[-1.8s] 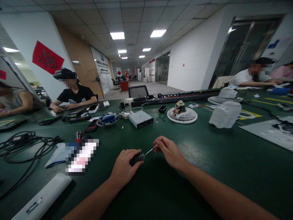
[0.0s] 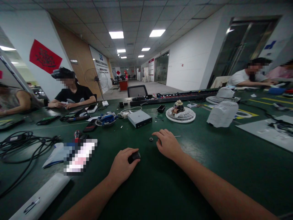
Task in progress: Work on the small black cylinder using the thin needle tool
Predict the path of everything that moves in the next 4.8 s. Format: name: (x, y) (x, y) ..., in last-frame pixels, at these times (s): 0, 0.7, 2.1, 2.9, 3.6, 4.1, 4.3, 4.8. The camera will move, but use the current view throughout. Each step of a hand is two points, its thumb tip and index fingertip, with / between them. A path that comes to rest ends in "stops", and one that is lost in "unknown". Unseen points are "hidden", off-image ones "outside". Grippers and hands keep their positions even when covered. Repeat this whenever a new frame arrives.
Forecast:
small black cylinder: (134, 157) (135, 158) (142, 166) (139, 159) (133, 152) (134, 154) stops
thin red-handled needle tool: (174, 137) (167, 146) (164, 143) (165, 143) (154, 144) (150, 148) stops
small metal ring cap: (151, 139) (143, 151) (146, 166) (143, 159) (137, 151) (138, 153) stops
left hand: (137, 160)/(139, 150) (139, 160)/(141, 151) (144, 168)/(149, 163) (141, 162)/(144, 155) (135, 156)/(135, 144) (136, 157)/(137, 145) stops
right hand: (158, 140)/(152, 135) (145, 152)/(142, 150) (147, 163)/(147, 162) (149, 157)/(144, 152) (161, 138)/(156, 140) (155, 142)/(151, 146) stops

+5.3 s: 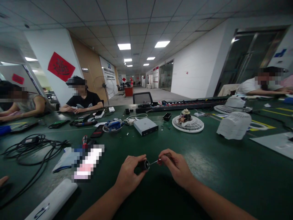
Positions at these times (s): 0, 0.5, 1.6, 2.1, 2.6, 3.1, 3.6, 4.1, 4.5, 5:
small black cylinder: (143, 165) (140, 165) (142, 162) (142, 161) (145, 168) (145, 170) (148, 177) (145, 174) (139, 163) (140, 164)
thin red-handled needle tool: (158, 161) (171, 154) (155, 155) (176, 153) (171, 155) (170, 152) (170, 154) (172, 156) (167, 155) (156, 157)
small metal ring cap: (147, 164) (144, 163) (152, 164) (154, 163) (149, 165) (150, 168) (152, 178) (150, 173) (143, 160) (145, 162)
left hand: (144, 169)/(146, 156) (139, 168)/(145, 155) (142, 164)/(146, 153) (142, 164)/(145, 154) (144, 171)/(150, 160) (147, 173)/(152, 161) (148, 178)/(154, 175) (147, 175)/(152, 168) (140, 165)/(143, 155) (143, 169)/(144, 155)
right hand: (161, 155)/(158, 159) (167, 152)/(164, 155) (158, 153)/(156, 155) (155, 167)/(154, 162) (153, 165)/(148, 163) (151, 167)/(148, 168) (151, 175)/(153, 171) (153, 174)/(149, 166) (160, 153)/(156, 154) (158, 152)/(156, 156)

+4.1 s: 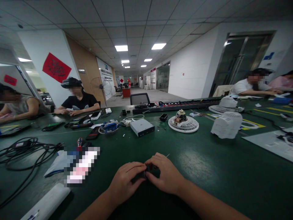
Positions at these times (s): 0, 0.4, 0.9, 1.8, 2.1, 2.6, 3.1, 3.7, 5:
small black cylinder: (140, 176) (134, 164) (136, 166) (135, 165) (136, 166) (141, 173) (141, 177) (137, 166) (136, 165)
thin red-handled needle tool: (167, 156) (162, 156) (151, 158) (168, 156) (173, 155) (156, 165) (168, 157) (156, 157) (152, 156)
small metal ring cap: (145, 174) (139, 162) (141, 164) (155, 167) (153, 163) (147, 172) (147, 176) (141, 164) (141, 163)
left hand: (142, 177)/(147, 169) (136, 166)/(138, 157) (138, 170)/(139, 156) (137, 166)/(139, 157) (138, 168)/(140, 158) (143, 178)/(147, 164) (143, 180)/(149, 169) (139, 170)/(140, 155) (138, 170)/(140, 157)
right hand: (148, 175)/(144, 168) (155, 154)/(151, 155) (153, 153)/(152, 157) (156, 158)/(152, 158) (153, 166)/(150, 165) (148, 172)/(148, 170) (149, 175)/(148, 170) (160, 150)/(155, 154) (156, 153)/(153, 156)

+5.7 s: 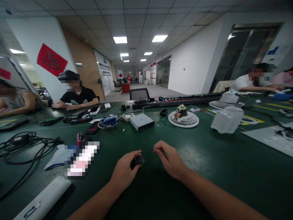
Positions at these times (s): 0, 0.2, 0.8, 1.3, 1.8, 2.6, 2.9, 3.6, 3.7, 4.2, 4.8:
small black cylinder: (138, 161) (139, 161) (139, 161) (141, 166) (142, 170) (137, 156) (138, 158) (138, 156) (138, 158) (140, 159) (139, 161)
thin red-handled needle tool: (162, 151) (168, 151) (173, 152) (167, 150) (168, 151) (160, 146) (153, 150) (154, 148) (154, 152) stops
small metal ring cap: (142, 160) (145, 161) (150, 160) (147, 164) (148, 170) (141, 155) (142, 157) (142, 155) (142, 157) (143, 158) (143, 159)
left hand: (138, 165)/(142, 152) (140, 166)/(143, 153) (139, 165)/(143, 152) (142, 170)/(147, 157) (144, 174)/(150, 163) (138, 160)/(141, 149) (138, 161)/(141, 150) (138, 161)/(142, 150) (139, 162)/(142, 150) (139, 162)/(143, 151) (139, 164)/(144, 153)
right hand: (156, 149)/(154, 153) (150, 166)/(146, 163) (151, 164)/(148, 159) (148, 165)/(147, 165) (151, 166)/(150, 164) (162, 143)/(157, 143) (155, 148)/(153, 149) (157, 144)/(154, 147) (156, 145)/(154, 149) stops

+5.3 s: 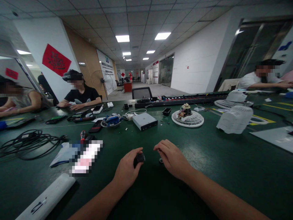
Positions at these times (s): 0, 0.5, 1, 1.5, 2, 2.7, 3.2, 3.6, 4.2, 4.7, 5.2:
small black cylinder: (139, 159) (140, 160) (143, 164) (145, 170) (144, 161) (141, 158) (141, 158) (140, 159) stops
thin red-handled needle tool: (161, 152) (160, 155) (169, 149) (169, 149) (161, 153) (157, 153) (157, 151) (155, 151) (153, 153) (164, 152) (171, 150)
small metal ring cap: (161, 161) (156, 157) (149, 163) (150, 170) (148, 161) (144, 158) (145, 157) (145, 157) (145, 158) (147, 160) (147, 158)
left hand: (140, 162)/(142, 149) (141, 165)/(143, 150) (145, 169)/(149, 155) (148, 172)/(154, 164) (144, 165)/(148, 155) (142, 163)/(143, 150) (142, 163)/(145, 150) (141, 163)/(145, 150) (141, 163)/(144, 151) (137, 162)/(141, 148) (139, 162)/(142, 149)
right hand: (158, 151)/(154, 152) (158, 160)/(155, 156) (151, 164)/(148, 163) (152, 167)/(152, 162) (159, 157)/(153, 153) (161, 148)/(157, 151) (160, 146)/(156, 149) (157, 147)/(154, 150) (155, 150)/(152, 153) (160, 152)/(156, 155) (150, 162)/(147, 159)

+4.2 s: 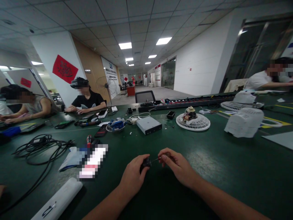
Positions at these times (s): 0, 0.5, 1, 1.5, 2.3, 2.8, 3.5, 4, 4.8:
small black cylinder: (145, 164) (143, 163) (144, 163) (147, 166) (148, 168) (151, 172) (151, 177) (149, 165) (146, 162)
thin red-handled needle tool: (159, 158) (171, 158) (177, 155) (177, 155) (165, 165) (176, 154) (173, 154) (171, 154) (163, 156)
small metal ring cap: (150, 163) (153, 165) (153, 163) (155, 161) (155, 167) (157, 171) (156, 177) (153, 164) (150, 161)
left hand: (146, 168)/(150, 156) (143, 167)/(146, 153) (145, 168)/(147, 154) (148, 172)/(151, 156) (149, 174)/(153, 158) (152, 177)/(157, 165) (154, 179)/(161, 170) (149, 170)/(152, 157) (148, 167)/(148, 155)
right hand: (161, 155)/(158, 158) (166, 157)/(162, 160) (156, 168)/(152, 164) (159, 165)/(153, 161) (158, 167)/(154, 165) (158, 172)/(158, 171) (161, 175)/(156, 171) (168, 154)/(163, 154) (165, 152)/(162, 154)

